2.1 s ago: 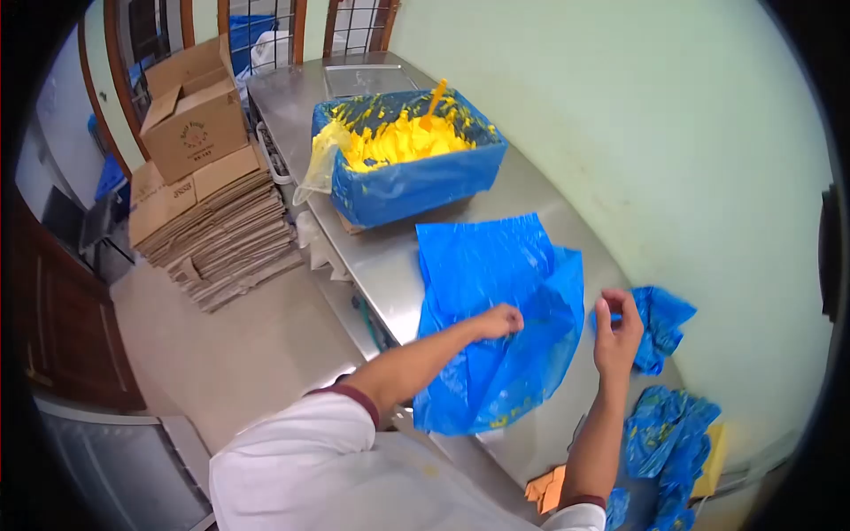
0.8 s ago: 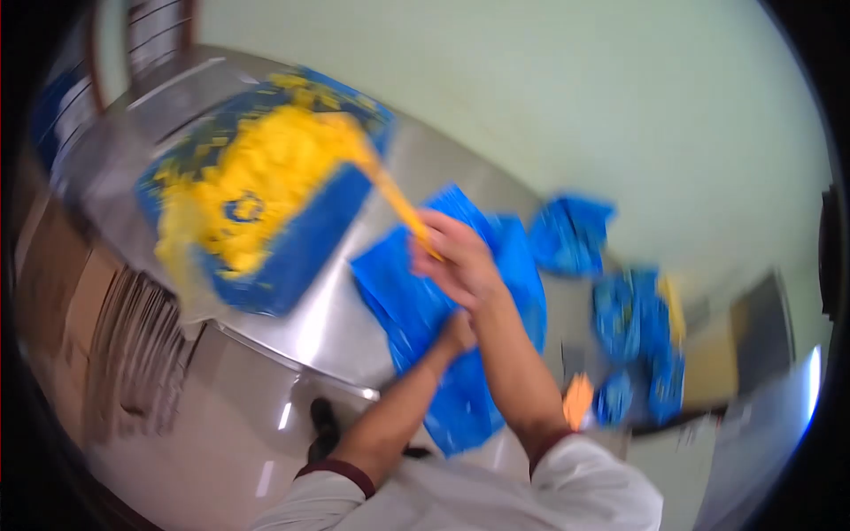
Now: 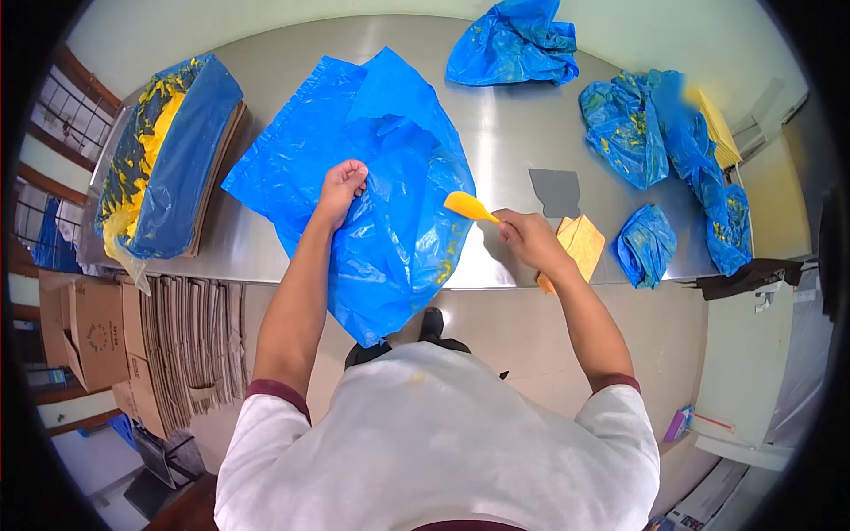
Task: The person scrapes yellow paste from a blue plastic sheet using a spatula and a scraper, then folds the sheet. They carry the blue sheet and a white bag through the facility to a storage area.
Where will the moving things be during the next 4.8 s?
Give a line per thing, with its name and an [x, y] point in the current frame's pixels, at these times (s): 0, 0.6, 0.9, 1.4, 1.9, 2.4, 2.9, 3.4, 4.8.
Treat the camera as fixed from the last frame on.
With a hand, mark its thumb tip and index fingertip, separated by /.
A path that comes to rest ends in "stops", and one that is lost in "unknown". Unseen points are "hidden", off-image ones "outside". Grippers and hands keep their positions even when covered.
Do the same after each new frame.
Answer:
large blue plastic sheet: [372, 186] [375, 181] [378, 184] [373, 186] [369, 184] [371, 196] [387, 202] [384, 201] [363, 188]
yellow spatula: [487, 216] [476, 226] [472, 250] [466, 267] [464, 274] [504, 252] [482, 220] [479, 221] [487, 224]
left hand: [367, 167]/[368, 171] [452, 190]/[435, 188] [455, 199]/[431, 194] [449, 215]/[438, 211] [442, 212]/[431, 212] [433, 215]/[420, 218] [405, 182]/[392, 192] [342, 119]/[336, 138] [311, 157]/[313, 161]
right hand: [502, 227]/[497, 220] [489, 232]/[495, 233] [488, 259]/[490, 256] [485, 276]/[488, 272] [483, 282]/[485, 279] [518, 261]/[516, 275] [504, 231]/[499, 221] [506, 233]/[502, 228] [502, 244]/[498, 236]

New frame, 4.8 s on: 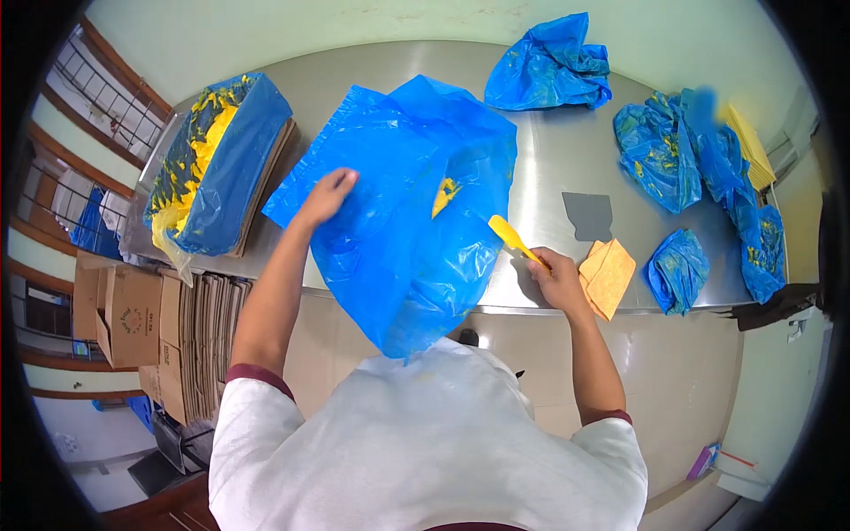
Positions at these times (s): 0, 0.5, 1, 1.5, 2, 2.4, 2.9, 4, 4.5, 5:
large blue plastic sheet: [402, 206] [407, 214] [406, 216] [403, 214] [397, 209] [423, 172] [413, 101] [365, 152] [346, 167] [346, 167]
yellow spatula: [519, 246] [566, 266] [589, 271] [567, 119] [469, 77] [617, 35] [630, 50] [550, 106] [285, 95] [209, 204]
left hand: [354, 174]/[357, 178] [353, 202]/[352, 194] [362, 324]/[355, 272] [383, 322]/[397, 308] [382, 324]/[389, 314] [241, 272]/[231, 254] [239, 108]/[250, 103] [292, 214]/[298, 211] [267, 289]/[262, 286] [248, 306]/[243, 301]
right hand: [530, 264]/[527, 256] [562, 289]/[558, 284] [561, 271]/[559, 271] [526, 131]/[548, 133] [465, 95]/[477, 83] [589, 42]/[596, 33] [603, 36]/[605, 38] [522, 137]/[528, 133] [281, 134]/[272, 114] [208, 217]/[186, 212]

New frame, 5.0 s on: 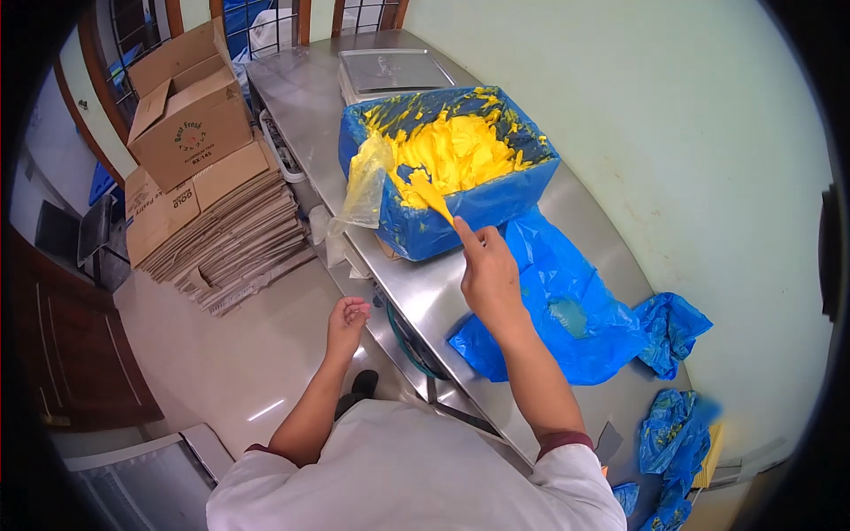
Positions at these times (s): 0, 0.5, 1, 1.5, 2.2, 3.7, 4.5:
large blue plastic sheet: [555, 308] [555, 308] [555, 308] [555, 308] [555, 308] [555, 308] [567, 323]
yellow spatula: [441, 206] [490, 234] [436, 204] [463, 210] [426, 213] [431, 222] [431, 222]
left hand: [364, 312]/[362, 301] [353, 309]/[352, 300] [342, 308]/[343, 302] [338, 307]/[341, 302] [336, 310]/[339, 305] [398, 369]/[393, 343] [515, 339]/[528, 325]
right hand: [479, 256]/[465, 221] [509, 276]/[507, 253] [460, 253]/[456, 226] [479, 250]/[490, 225] [454, 243]/[447, 233] [582, 402]/[581, 397] [580, 386]/[576, 376]

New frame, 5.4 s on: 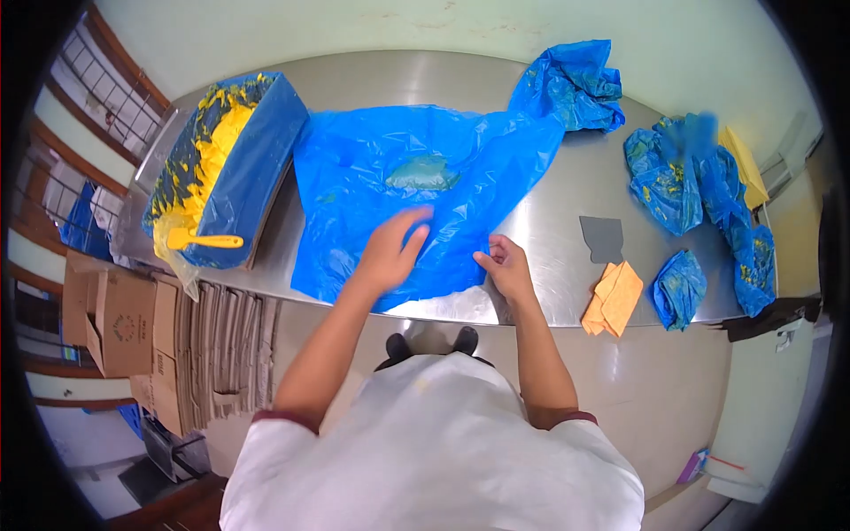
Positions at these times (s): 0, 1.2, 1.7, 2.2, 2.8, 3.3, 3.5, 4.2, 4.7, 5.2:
gray flat scraper: [602, 238] [607, 234] [672, 161] [425, 225] [410, 218] [404, 204] [415, 188] [398, 176] [406, 170] [418, 197]
left hand: [430, 229]/[429, 214] [442, 263]/[422, 228] [447, 272]/[428, 235] [448, 269]/[430, 238] [449, 270]/[433, 237] [450, 270]/[433, 232] [449, 272]/[433, 238] [396, 219]/[362, 195] unknown
right hand: [480, 257]/[487, 241] [607, 257]/[618, 227] [688, 153]/[692, 153] [435, 240]/[424, 222] [418, 228]/[407, 209] [395, 211]/[394, 198] [405, 202]/[401, 187] [389, 184]/[389, 159] [393, 178]/[393, 158] [417, 204]/[408, 195]

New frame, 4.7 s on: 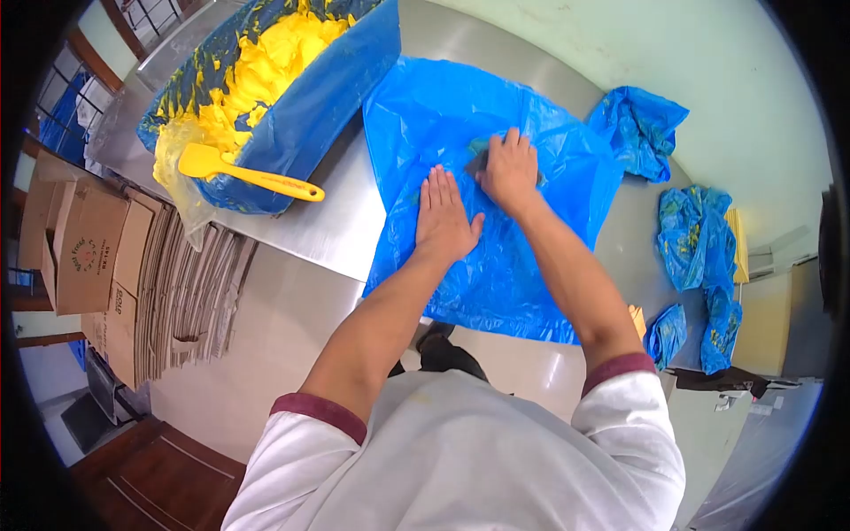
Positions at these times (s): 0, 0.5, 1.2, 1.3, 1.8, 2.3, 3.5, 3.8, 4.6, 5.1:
gray flat scraper: [502, 161] [524, 199] [521, 199] [530, 207] [536, 195] [513, 183] [521, 189] [503, 172] [526, 188] [539, 193]
right hand: [488, 164]/[498, 144] [523, 207]/[517, 194] [502, 208]/[507, 192] [513, 219]/[516, 203] [525, 208]/[525, 188] [492, 191]/[497, 179] [503, 196]/[505, 188] [480, 175]/[483, 167] [507, 194]/[510, 187] [526, 201]/[527, 192]

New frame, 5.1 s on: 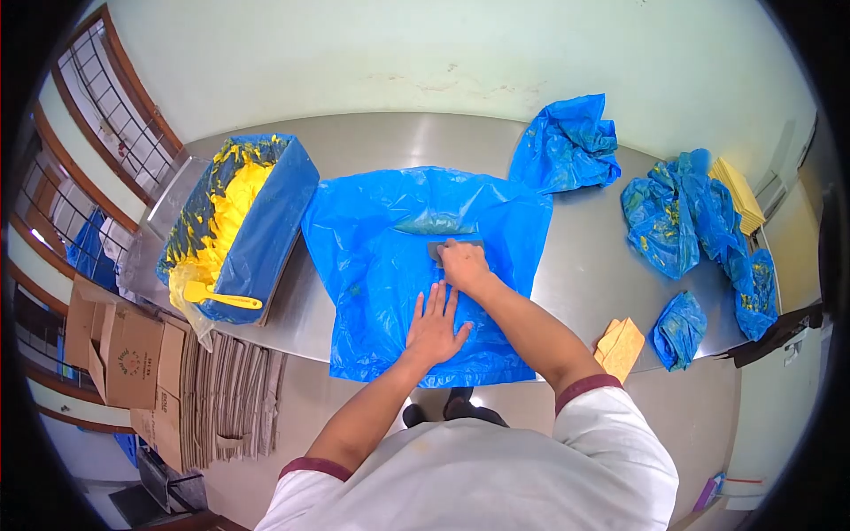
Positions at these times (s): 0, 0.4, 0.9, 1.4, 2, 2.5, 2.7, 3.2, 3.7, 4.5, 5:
large blue plastic sheet: [425, 268] [425, 268] [424, 276] [432, 272] [431, 272] [427, 272] [425, 262] [429, 276] [433, 281] [432, 251] [434, 250]
gray flat scraper: [454, 254] [442, 255] [451, 255] [451, 255] [451, 255] [451, 255] [451, 255] [445, 254] [432, 254] [434, 240] [452, 235]
left hand: [469, 322]/[451, 287] [470, 330]/[454, 297] [434, 213]/[421, 220] [441, 178]/[428, 182] [434, 180]/[425, 182] [444, 214]/[438, 223] [440, 198]/[432, 202] stops
right hand: [448, 265]/[449, 257] [422, 269]/[427, 250] [441, 165]/[442, 164] [441, 170]/[437, 173] [440, 170]/[437, 173] [451, 167]/[452, 166] [472, 177]/[464, 169] [439, 276]/[436, 252] [422, 268]/[424, 254] [428, 244]/[427, 227] [445, 246]/[444, 232]

